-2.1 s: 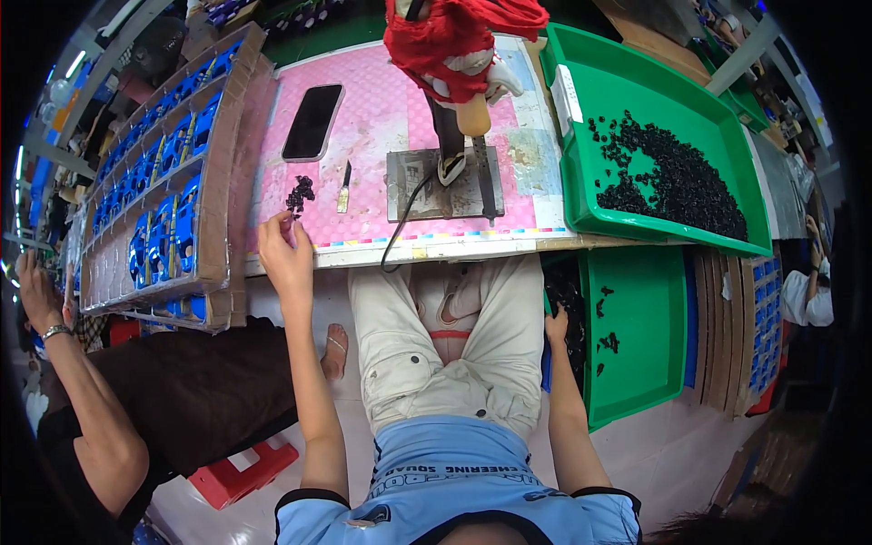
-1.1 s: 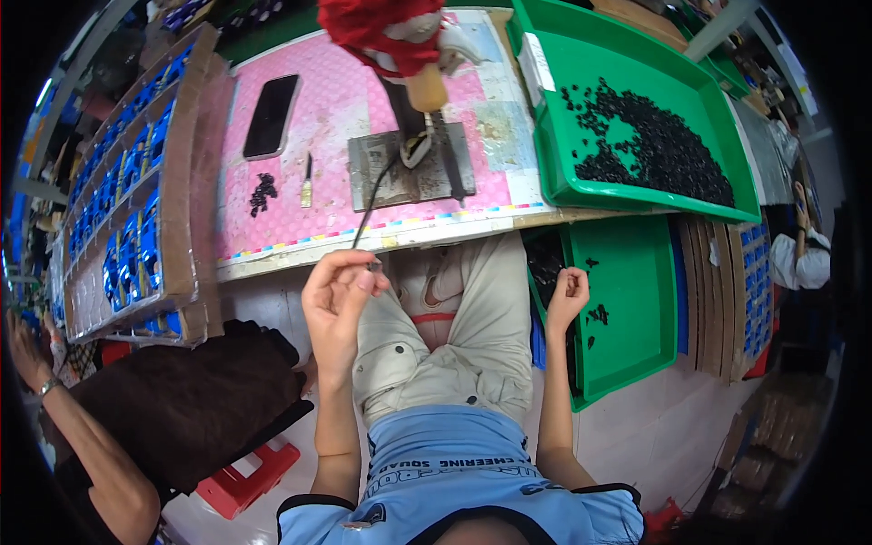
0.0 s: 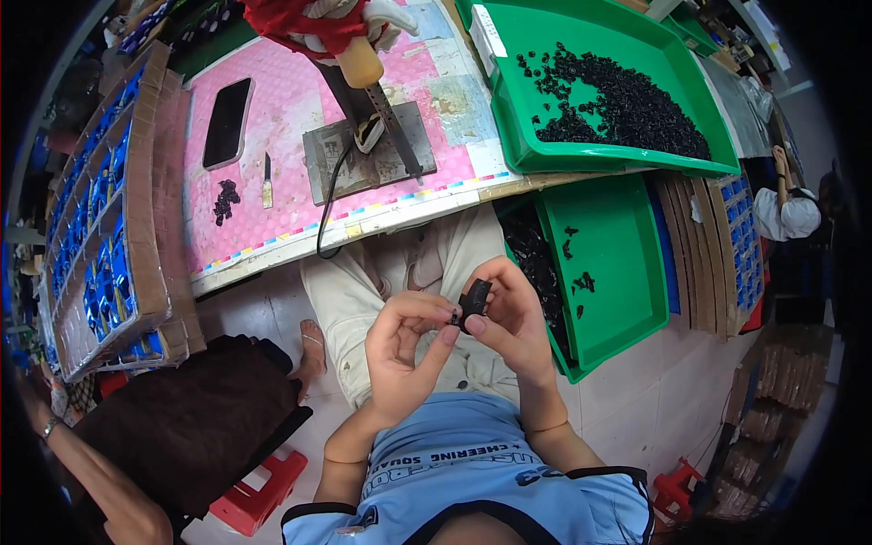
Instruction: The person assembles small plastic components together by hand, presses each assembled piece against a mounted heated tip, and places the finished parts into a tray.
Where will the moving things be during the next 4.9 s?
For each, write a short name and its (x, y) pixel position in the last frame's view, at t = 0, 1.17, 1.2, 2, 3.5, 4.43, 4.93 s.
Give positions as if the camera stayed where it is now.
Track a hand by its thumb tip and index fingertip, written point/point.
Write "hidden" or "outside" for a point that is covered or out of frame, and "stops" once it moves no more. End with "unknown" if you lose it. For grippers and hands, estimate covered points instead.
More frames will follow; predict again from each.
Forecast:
small black plastic fitting: (455, 316) (453, 326) (452, 323) (465, 323) (457, 326) (451, 315) (431, 279)
curved black plastic housing: (473, 302) (492, 321) (492, 321) (499, 315) (472, 313) (471, 315) (449, 279)
left hand: (454, 332)/(443, 313) (447, 342)/(439, 320) (445, 339)/(437, 318) (456, 338)/(460, 315) (449, 329)/(449, 321) (451, 330)/(436, 313) (430, 290)/(421, 282)
right hand: (466, 322)/(473, 285) (471, 341)/(495, 305) (470, 344)/(493, 308) (480, 333)/(490, 295) (469, 334)/(486, 318) (488, 330)/(488, 312) (464, 294)/(466, 286)

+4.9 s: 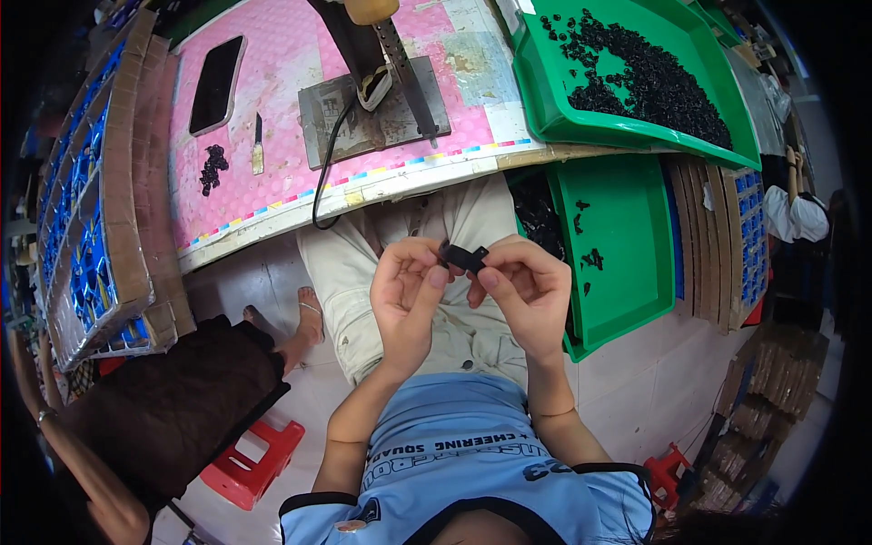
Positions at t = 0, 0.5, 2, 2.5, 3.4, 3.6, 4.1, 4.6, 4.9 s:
curved black plastic housing: (463, 258) (435, 196) (440, 156) (437, 162) (492, 264) (518, 266) (525, 277) (594, 241) hidden
left hand: (442, 270)/(431, 260) (415, 214)/(421, 195) (410, 192)/(433, 163) (408, 199)/(432, 170) (470, 266)/(479, 257) (498, 270)/(506, 264) (506, 276)/(514, 265) (501, 290)/(514, 288) (492, 306)/(503, 305)
right hand: (481, 276)/(482, 267) (459, 210)/(461, 202) (466, 168)/(469, 158) (464, 177)/(466, 165) (507, 275)/(518, 267) (529, 279)/(538, 274) (536, 287)/(547, 282) (600, 240)/(596, 245) (593, 243)/(590, 248)

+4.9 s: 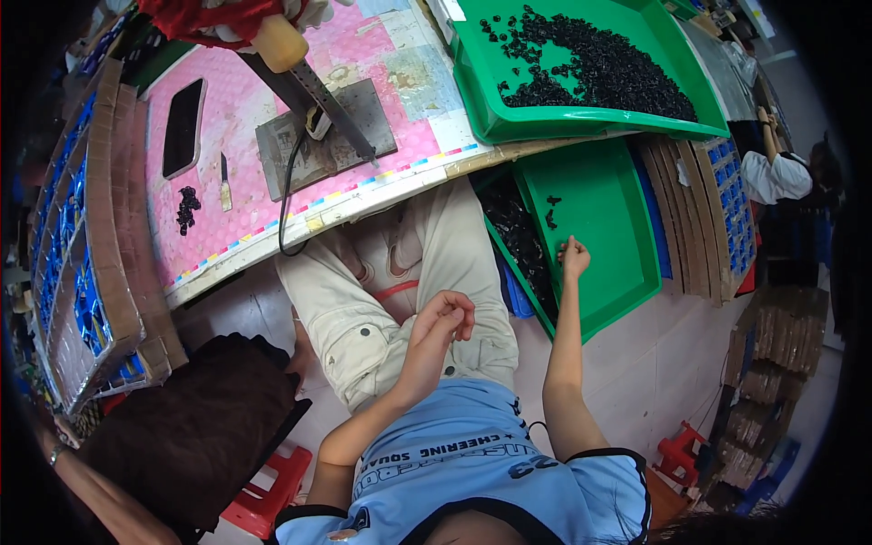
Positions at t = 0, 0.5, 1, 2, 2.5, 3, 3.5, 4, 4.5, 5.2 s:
small black plastic fitting: hidden hidden hidden (385, 290) (416, 328) (421, 340) (430, 340) (428, 346) (430, 357) (412, 315)
curved black plastic housing: hidden hidden hidden (446, 270) (450, 298) (447, 329) (453, 326) (452, 339) (455, 354) (433, 311)
left hand: (459, 310)/(470, 308) (437, 320)/(447, 315) (222, 248)/(218, 242) (385, 302)/(375, 290) (413, 339)/(406, 328) (413, 347)/(414, 338) (424, 349)/(417, 344) (419, 356)/(415, 351) (418, 366)/(420, 357) (417, 332)/(399, 320)
right hand: (570, 235)/(568, 240) (524, 249)/(527, 246) (524, 255)/(525, 257) (472, 262)/(462, 262) (482, 304)/(469, 276) (467, 357)/(469, 332) (471, 354)/(477, 330) (464, 373)/(476, 347) (467, 384)/(473, 368) (456, 324)/(454, 291)

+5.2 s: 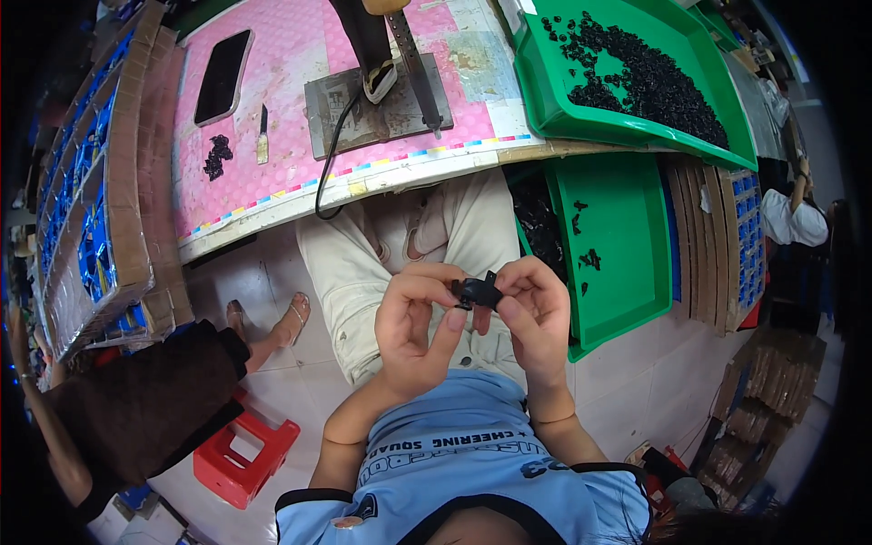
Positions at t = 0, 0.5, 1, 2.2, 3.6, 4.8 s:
small black plastic fitting: (459, 293) (429, 242) hidden hidden hidden hidden
curved black plastic housing: (481, 292) (445, 239) (435, 183) (442, 146) (526, 227) hidden
left hand: (462, 311)/(447, 296) (427, 250)/(418, 242) (429, 204)/(427, 191) (436, 185)/(436, 155) (480, 268)/(487, 253) (353, 271)/(349, 270)
right hand: (502, 308)/(502, 275) (464, 251)/(459, 240) (459, 195)/(458, 188) (476, 159)/(475, 152) (532, 240)/(534, 237) (531, 245)/(536, 251)

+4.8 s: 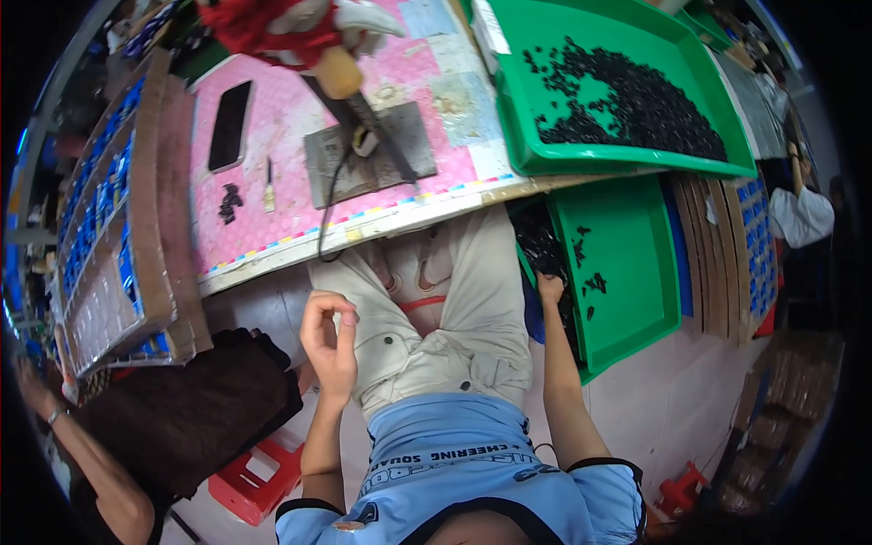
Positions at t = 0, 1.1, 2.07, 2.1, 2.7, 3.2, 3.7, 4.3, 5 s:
small black plastic fitting: hidden (225, 227) (436, 322) (438, 323) (461, 338) (457, 329) (473, 340) (473, 351) (471, 354)
curved black plastic housing: hidden (546, 262) (486, 299) (487, 299) (494, 324) (477, 333) (506, 325) (496, 342) (495, 353)
left hand: (351, 310)/(348, 309) (227, 228)/(224, 227) (424, 328)/(427, 315) (426, 329)/(429, 316) (451, 344)/(452, 333) (446, 333)/(450, 324) (467, 354)/(461, 334) (467, 364)/(458, 335) (463, 364)/(453, 346)
right hand: (538, 272)/(544, 277) (553, 257)/(554, 259) (492, 306)/(484, 271) (493, 306)/(487, 273) (478, 336)/(513, 312) (464, 350)/(494, 325) (492, 342)/(523, 315) (479, 363)/(512, 331) (475, 373)/(512, 347)

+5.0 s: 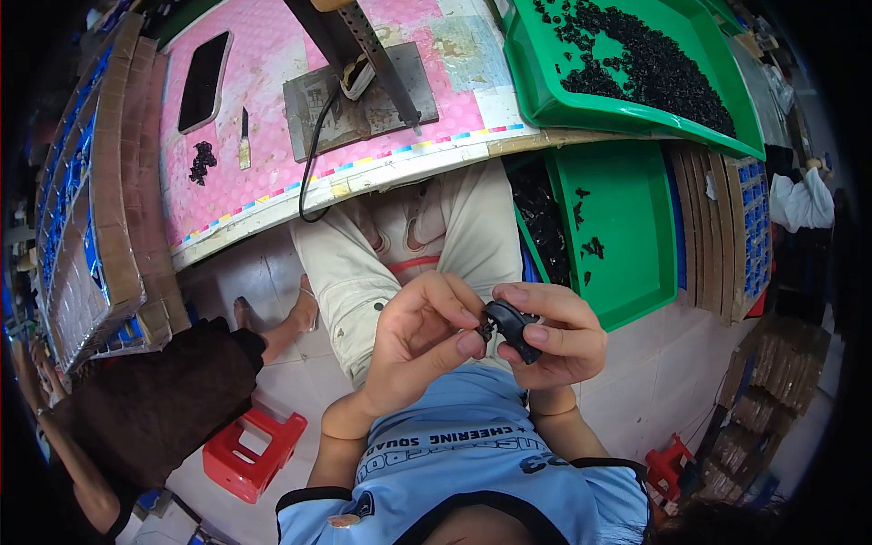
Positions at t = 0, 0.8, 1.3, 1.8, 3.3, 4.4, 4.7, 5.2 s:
curved black plastic housing: (514, 330) (514, 331) (519, 331) (518, 335) (509, 335) (500, 314) (509, 306) hidden
right hand: (489, 353)/(534, 323) (496, 360)/(536, 324) (499, 356)/(543, 324) (493, 362)/(540, 330) (480, 364)/(529, 333) (475, 343)/(518, 306) (490, 337)/(530, 298) unknown

